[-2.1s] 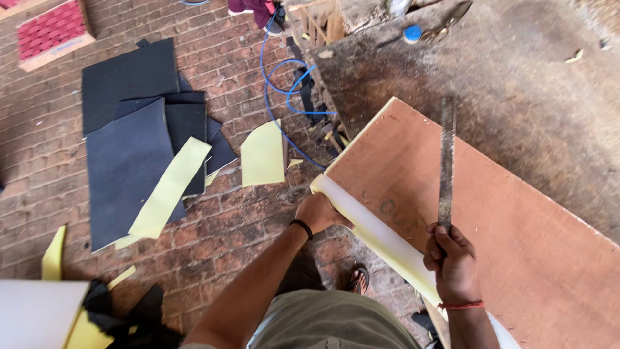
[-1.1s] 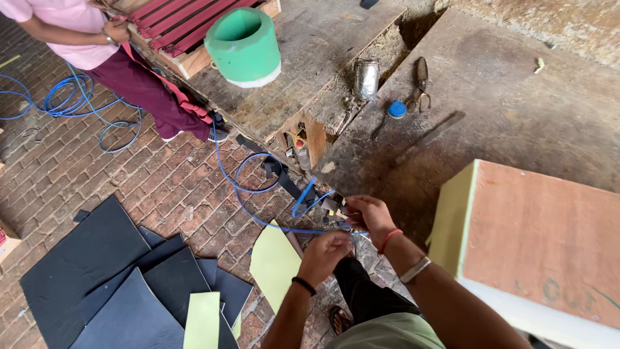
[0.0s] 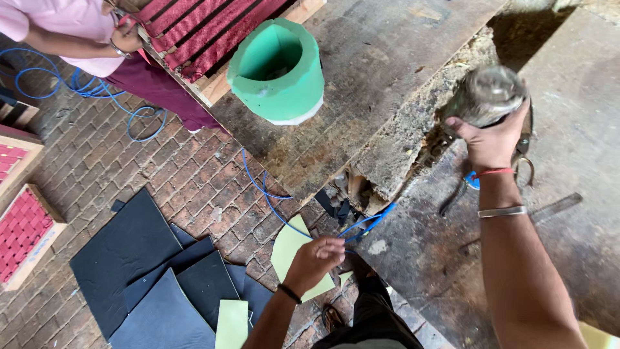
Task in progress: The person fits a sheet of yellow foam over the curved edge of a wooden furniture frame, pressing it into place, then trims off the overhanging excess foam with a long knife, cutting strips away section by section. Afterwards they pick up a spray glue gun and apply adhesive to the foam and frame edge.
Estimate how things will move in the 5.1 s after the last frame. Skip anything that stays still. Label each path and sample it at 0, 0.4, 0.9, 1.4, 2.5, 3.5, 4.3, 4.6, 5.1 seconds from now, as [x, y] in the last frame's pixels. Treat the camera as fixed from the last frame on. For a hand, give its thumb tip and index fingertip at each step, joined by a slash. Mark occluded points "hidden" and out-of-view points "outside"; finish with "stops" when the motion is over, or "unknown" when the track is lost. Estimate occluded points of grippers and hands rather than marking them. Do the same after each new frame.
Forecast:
metal spray glue gun: [481, 105] [431, 239] outside hidden hidden hidden hidden hidden hidden
blue air hose: [341, 236] [314, 309] outside outside outside outside outside outside outside
left hand: [344, 257]/[342, 243] [392, 300]/[379, 300] outside outside outside outside outside outside outside
right hand: [449, 125]/[512, 89] [402, 264]/[505, 203] outside outside outside unknown

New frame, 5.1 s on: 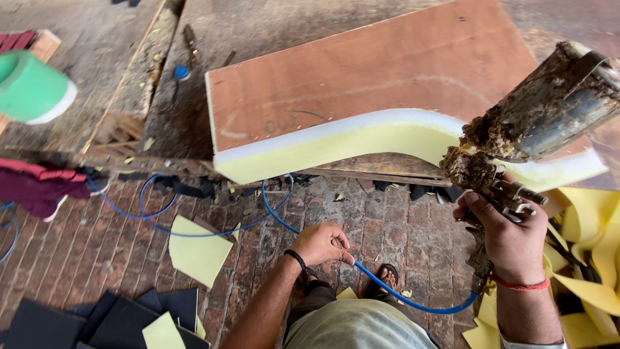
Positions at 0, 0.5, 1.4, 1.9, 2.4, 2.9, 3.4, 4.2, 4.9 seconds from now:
metal spray glue gun: [518, 134] [390, 116] [299, 113] [374, 131] [515, 138] outside outside [343, 71] outside
blue air hose: [358, 266] [322, 263] [284, 253] [316, 259] [354, 259] [392, 280] [393, 262] [310, 246] [404, 268]
left hand: [354, 264]/[344, 249] [312, 262]/[303, 249] [269, 253]/[263, 242] [304, 257]/[297, 242] [344, 256]/[336, 241] [387, 277]/[379, 259] [389, 259]/[377, 244] [300, 248]/[289, 239] [402, 267]/[389, 255]
right hand: [473, 195]/[474, 187] [376, 178]/[376, 174] [296, 172]/[299, 163] [353, 193]/[356, 179] [462, 202]/[471, 186] [580, 267]/[601, 251] [583, 218]/[597, 199] [339, 139]/[340, 123] [611, 211]/outside

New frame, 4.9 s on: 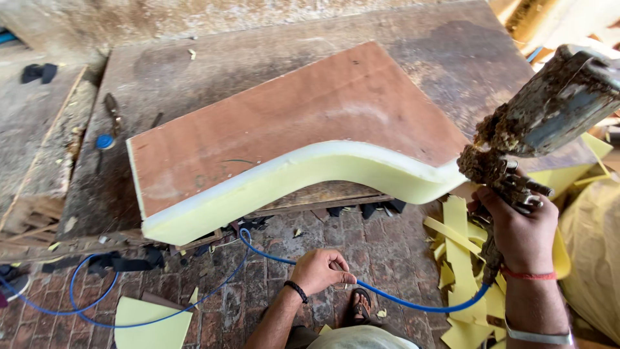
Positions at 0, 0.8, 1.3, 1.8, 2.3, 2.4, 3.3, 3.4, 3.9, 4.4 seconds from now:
metal spray glue gun: [518, 131] [400, 129] [217, 142] [136, 127] [98, 137] [98, 139] hidden hidden hidden hidden
blue air hose: [360, 283] [328, 289] [231, 305] [165, 296] [88, 264] [87, 258] [29, 294] stops
left hand: [356, 281]/[343, 273] [319, 290]/[307, 279] [210, 312]/[203, 300] [139, 302]/[135, 296] [54, 300]/[56, 300] [48, 306]/[50, 308] outside outside outside outside
right hand: [484, 190]/[487, 177] [390, 188]/[388, 175] [230, 199]/[230, 189] [148, 175]/[152, 166] [89, 167]/[102, 157] [90, 166]/[106, 155] [7, 323]/outside outside outside outside

